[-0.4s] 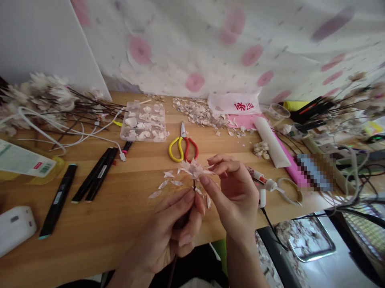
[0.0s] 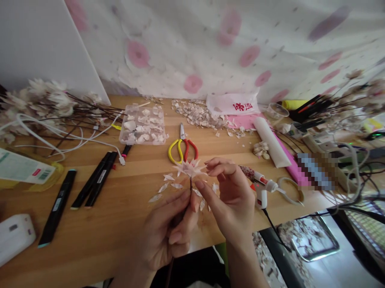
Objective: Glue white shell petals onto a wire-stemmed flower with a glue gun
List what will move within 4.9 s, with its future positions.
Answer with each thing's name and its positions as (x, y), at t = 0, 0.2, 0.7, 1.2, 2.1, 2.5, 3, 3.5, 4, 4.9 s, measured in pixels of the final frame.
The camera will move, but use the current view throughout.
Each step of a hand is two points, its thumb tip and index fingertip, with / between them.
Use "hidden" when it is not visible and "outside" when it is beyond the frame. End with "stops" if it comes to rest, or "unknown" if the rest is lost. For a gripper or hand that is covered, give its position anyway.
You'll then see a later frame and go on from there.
white shell flower on a wire stem: (191, 170) (187, 167) (183, 172) (166, 159) (180, 168) (184, 172) (109, 151) (169, 173) (163, 171) (158, 188)
left hand: (193, 193)/(199, 209) (188, 190)/(194, 200) (184, 193)/(191, 209) (170, 176)/(173, 189) (179, 180)/(183, 196) (180, 186)/(187, 203) (133, 175)/(131, 185) (191, 197)/(179, 205) (187, 202)/(177, 207) (180, 198)/(179, 206)
right hand: (200, 180)/(210, 177) (201, 178)/(210, 175) (187, 180)/(188, 177) (208, 176)/(202, 176) (196, 184)/(195, 174) (188, 183)/(186, 192) (196, 176)/(196, 181) (185, 195)/(195, 202) (185, 198)/(193, 206) (179, 197)/(185, 210)

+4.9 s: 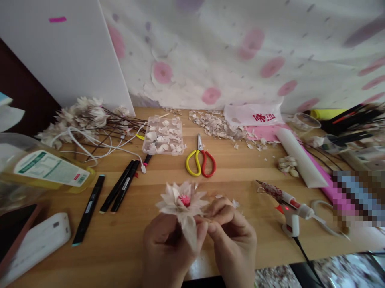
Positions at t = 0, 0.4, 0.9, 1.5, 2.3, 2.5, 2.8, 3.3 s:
white shell flower on a wire stem: (183, 205) (181, 208) (181, 202) (180, 196) (185, 195) (179, 200) (161, 191) (168, 182)
right hand: (206, 219)/(210, 233) (207, 224)/(213, 234) (241, 197)/(212, 204) (259, 199)/(249, 240) (248, 199)/(240, 231) (237, 205)/(207, 225) (236, 207)/(193, 218) (229, 223)/(211, 212)

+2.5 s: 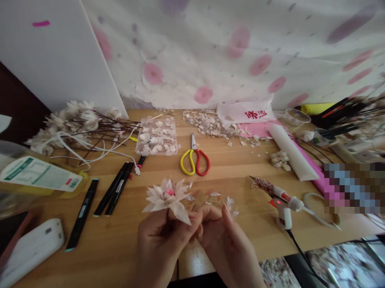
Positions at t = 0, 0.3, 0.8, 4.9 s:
white shell flower on a wire stem: (168, 198) (150, 191) (157, 181) hidden
white and red glue gun: (281, 197) (281, 197) (281, 197) (234, 227)
left hand: (197, 212)/(194, 221) (174, 206)/(173, 218) (174, 198)/(179, 210) unknown
right hand: (224, 200)/(195, 222) (223, 202)/(181, 216) (215, 218)/(199, 209) (231, 236)/(237, 237)

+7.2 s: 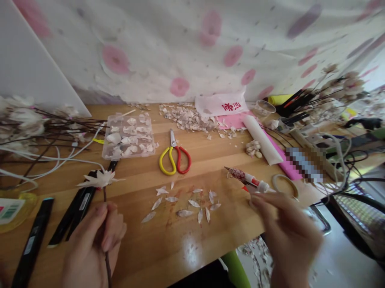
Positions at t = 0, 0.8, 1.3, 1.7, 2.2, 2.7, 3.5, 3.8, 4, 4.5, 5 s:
white shell flower on a wire stem: (102, 183) (101, 183) (106, 180) (126, 172) (162, 183) (164, 189) (167, 194) (167, 194) (171, 192) (173, 183) (187, 182)
small white shell petal: (198, 190) (204, 185) (222, 186) (215, 194) (189, 211) (180, 200) (176, 196) (176, 195) (181, 195) hidden hidden
right hand: (248, 196)/(248, 196) (206, 183)/(209, 187) (227, 188)/(222, 186) (219, 193)/(217, 195) (197, 205)/(192, 215) (190, 203)/(185, 210) (183, 197)/(185, 196) (182, 196)/(187, 192) (186, 194)/(190, 191) (215, 260)/(184, 209) (213, 235)/(185, 193)

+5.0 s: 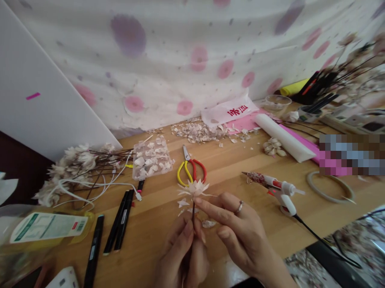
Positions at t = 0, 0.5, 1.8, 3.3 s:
white shell flower on a wire stem: (195, 190) (192, 191) (187, 188) (172, 185)
left hand: (186, 222)/(203, 242) (187, 222)/(199, 237) (180, 218)/(192, 231) (174, 216)/(174, 219)
right hand: (218, 233)/(194, 199) (217, 232)/(192, 201) (209, 229)/(190, 199) (223, 204)/(219, 213)

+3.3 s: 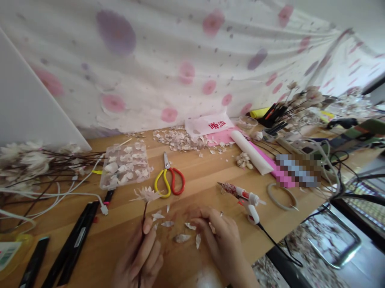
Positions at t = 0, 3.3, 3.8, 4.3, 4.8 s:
white shell flower on a wire stem: (147, 196) (101, 228) (124, 177) (122, 196) (121, 186)
left hand: (146, 232)/(146, 235) (59, 267)/(85, 242) (106, 212)/(131, 221) (119, 242)/(119, 225) (124, 253)/(129, 228)

